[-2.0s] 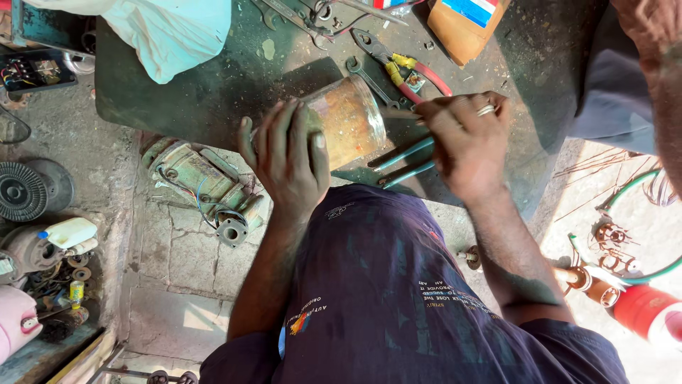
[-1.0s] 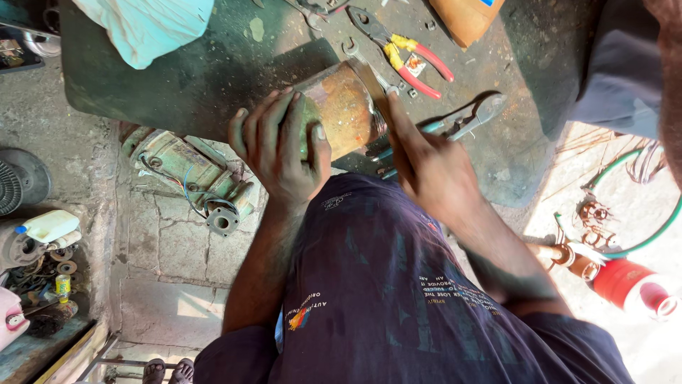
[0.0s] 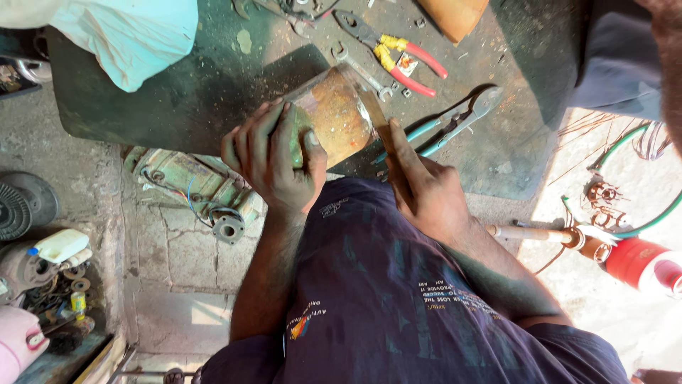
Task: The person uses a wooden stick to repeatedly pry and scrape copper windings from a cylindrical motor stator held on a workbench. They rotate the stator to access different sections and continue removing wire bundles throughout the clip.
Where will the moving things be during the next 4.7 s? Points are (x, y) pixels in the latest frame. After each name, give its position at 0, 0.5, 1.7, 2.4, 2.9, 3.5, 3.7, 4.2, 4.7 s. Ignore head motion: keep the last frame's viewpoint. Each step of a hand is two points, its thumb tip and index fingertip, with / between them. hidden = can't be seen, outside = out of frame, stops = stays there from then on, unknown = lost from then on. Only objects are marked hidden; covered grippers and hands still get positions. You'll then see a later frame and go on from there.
rusty cylindrical motor stator: (320, 121) (325, 121) (324, 127) (321, 127) (319, 135) (320, 130) (317, 130) (319, 125) (320, 123)
flat brown stick-like file: (378, 122) (381, 125) (389, 137) (371, 104) (378, 121) (377, 116) (378, 135) (386, 142) (400, 143)
left hand: (309, 130)/(289, 106) (309, 127)/(293, 105) (310, 131)/(293, 109) (314, 136)/(293, 112) (317, 148)/(296, 123) (316, 145)/(294, 123) (306, 138)/(286, 117) (300, 125)/(283, 104) (301, 131)/(285, 108)
right hand: (390, 168)/(394, 119) (389, 164)/(395, 120) (398, 164)/(393, 111) (389, 156)/(380, 90) (395, 157)/(381, 100) (392, 159)/(383, 100) (390, 165)/(385, 107) (391, 163)/(388, 108) (396, 168)/(402, 115)

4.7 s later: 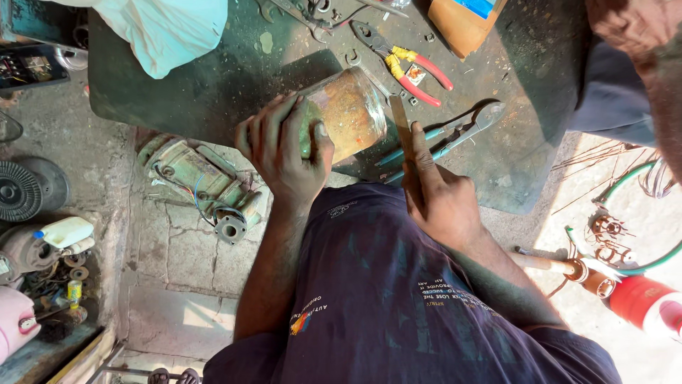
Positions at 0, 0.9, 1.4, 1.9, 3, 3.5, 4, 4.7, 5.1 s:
rusty cylindrical motor stator: (335, 117) (336, 117) (333, 116) (331, 119) (323, 117) (313, 118) (315, 122) (319, 123) (315, 131)
flat brown stick-like file: (406, 142) (393, 134) (386, 122) (391, 153) (354, 148) (363, 82) (350, 115) (341, 72) (340, 90)
left hand: (316, 123)/(303, 102) (316, 122)/(303, 99) (317, 121)/(303, 97) (308, 125)/(301, 97) (301, 124)/(295, 94) (297, 131)/(270, 92) (294, 132)/(258, 93) (305, 139)/(266, 106) (304, 139)/(269, 104)
right hand: (401, 166)/(410, 115) (395, 164)/(399, 114) (397, 170)/(402, 118) (392, 177)/(405, 128) (372, 170)/(362, 118) (389, 155)/(374, 112) (371, 142)/(341, 76) (367, 110)/(333, 74) (372, 112)/(332, 75)

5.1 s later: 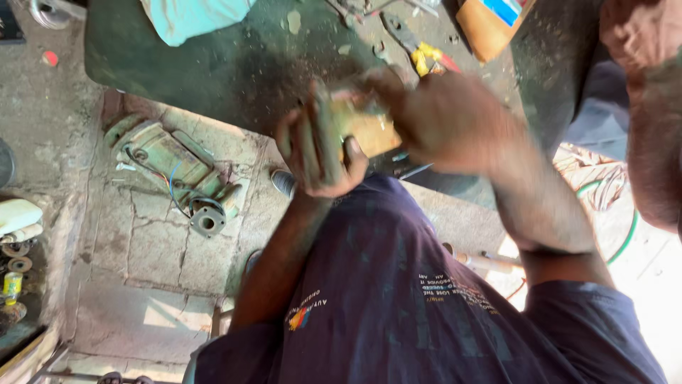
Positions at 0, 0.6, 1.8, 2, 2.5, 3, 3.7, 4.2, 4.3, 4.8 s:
rusty cylindrical motor stator: (360, 126) (363, 123) (374, 110) (366, 106) (341, 107) (322, 101) (331, 99) (337, 100) (337, 99) (331, 105)
flat brown stick-like file: (382, 90) (403, 72) (453, 139) (459, 140) (432, 132) (381, 96) (377, 133) (394, 140) (445, 127) (423, 139)
left hand: (346, 133)/(317, 93) (350, 137)/(315, 101) (349, 113)/(334, 69) (333, 96)/(317, 54) (303, 76)/(278, 39) (283, 57)/(275, 67) (299, 55)/(281, 14) (302, 55)/(273, 5) (298, 57)/(272, 3) (300, 57)/(279, 11)
right hand: (411, 115)/(374, 74) (423, 100)/(413, 69) (440, 185)/(478, 137) (453, 179)/(489, 130) (435, 171)/(452, 122) (417, 155)/(412, 109) (384, 161)/(392, 121) (387, 168)/(406, 132) (407, 166)/(455, 136) (411, 156)/(435, 110)

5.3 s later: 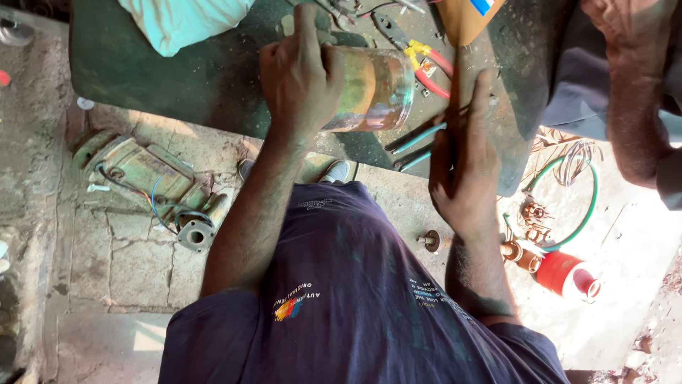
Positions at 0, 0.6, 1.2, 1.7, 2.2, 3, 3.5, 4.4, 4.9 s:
flat brown stick-like file: (458, 85) (464, 58) (453, 90) (398, 51) (362, 66) (382, 47) (357, 46) (413, 87) (421, 99)
left hand: (325, 38)/outside (313, 37)/outside (308, 39)/outside (308, 44)/outside (310, 42)/outside (314, 42)/outside (315, 43)/outside (317, 54)/outside (315, 45)/outside
right hand: (445, 133)/(470, 78) (464, 130)/(466, 74) (470, 132)/(444, 88) (443, 92)/(414, 56) (429, 104)/(393, 62) (424, 82)/(397, 53) (402, 81)/(379, 42) (435, 123)/(434, 89) (435, 137)/(437, 108)

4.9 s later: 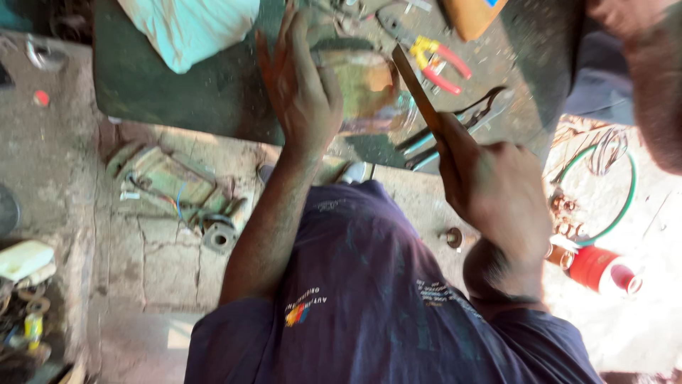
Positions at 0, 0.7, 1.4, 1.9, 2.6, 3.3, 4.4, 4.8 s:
flat brown stick-like file: (421, 98) (374, 77) (391, 96) (402, 51) (421, 109) (394, 135) (411, 91) (427, 94)
left hand: (314, 52)/(296, 5) (311, 55)/(283, 9) (304, 63)/(284, 12) (306, 64)/(284, 19) (308, 60)/(292, 5) (306, 57)/(297, 8) (309, 53)/(298, 5) (311, 53)/(300, 3)
right hand: (437, 135)/(437, 106) (410, 136)/(403, 94) (405, 139)/(396, 102) (413, 105)/(400, 69) (429, 163)/(433, 105) (408, 155)/(426, 105) (424, 158)/(432, 104) (428, 150)/(443, 97)

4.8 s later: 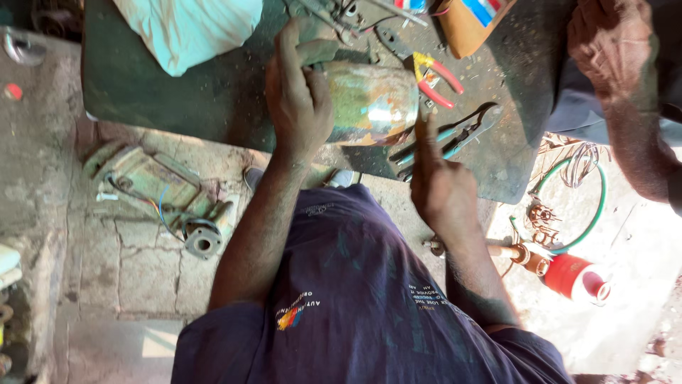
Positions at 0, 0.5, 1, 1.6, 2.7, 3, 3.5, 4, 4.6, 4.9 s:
rusty cylindrical motor stator: (362, 103) (362, 99) (363, 103) (363, 100) (364, 102) (361, 103) (363, 101) (364, 101) (377, 103) (375, 98)
flat brown stick-like file: (420, 107) (416, 75) (365, 115) (374, 112) (367, 115) (364, 113) (352, 108) (346, 90) (471, 75) (511, 106)
left hand: (310, 61)/(302, 13) (307, 62)/(293, 16) (308, 62)/(299, 17) (309, 62)/(295, 18) (308, 51)/(297, 16) (304, 49)/(303, 15) (301, 46)/(291, 8) (306, 49)/(289, 10) (323, 47)/(310, 11) (327, 47)/(311, 9)
right hand: (420, 160)/(435, 110) (415, 157)/(435, 103) (391, 177)/(393, 125) (376, 170)/(395, 122) (371, 182)/(376, 135) (371, 179)/(373, 132) (369, 170)/(365, 110) (364, 138)/(364, 75) (444, 135)/(486, 65) (479, 157)/(525, 109)

